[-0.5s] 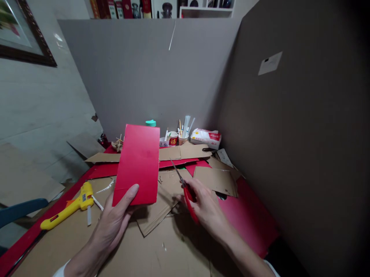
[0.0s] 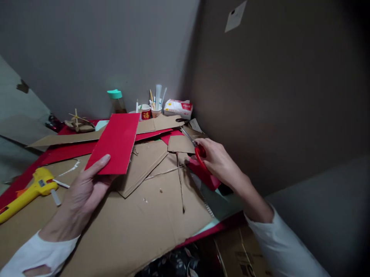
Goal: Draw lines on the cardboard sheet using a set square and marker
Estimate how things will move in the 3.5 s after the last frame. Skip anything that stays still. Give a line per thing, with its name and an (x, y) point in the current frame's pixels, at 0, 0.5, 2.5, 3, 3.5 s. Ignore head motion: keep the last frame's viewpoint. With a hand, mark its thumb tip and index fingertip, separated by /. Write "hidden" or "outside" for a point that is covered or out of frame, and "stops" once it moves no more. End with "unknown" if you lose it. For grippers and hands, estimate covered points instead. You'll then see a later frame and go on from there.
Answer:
red-faced rectangular cardboard piece: hidden (108, 138) (127, 150) (135, 189) (145, 247)
large red-handled scissors: (197, 150) (193, 155) (194, 158) stops
right hand: (193, 154)/(192, 149) (189, 163)/(191, 155) unknown

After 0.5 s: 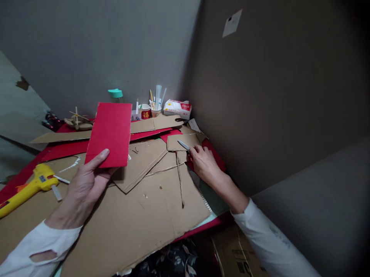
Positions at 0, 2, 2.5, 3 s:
red-faced rectangular cardboard piece: (110, 135) (128, 147) (135, 184) (145, 239)
left hand: (110, 148)/(106, 142) (124, 164)/(123, 166) unknown

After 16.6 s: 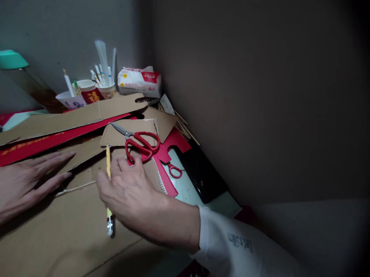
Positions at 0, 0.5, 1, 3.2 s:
yellow pencil: (109, 189) (122, 164) (132, 158) (132, 169)
brown cardboard strip with red underside: hidden (54, 149) (36, 143) outside
right hand: (109, 180)/(109, 180) (121, 165)/(113, 161) (135, 157)/(124, 156) (138, 166)/(129, 166)

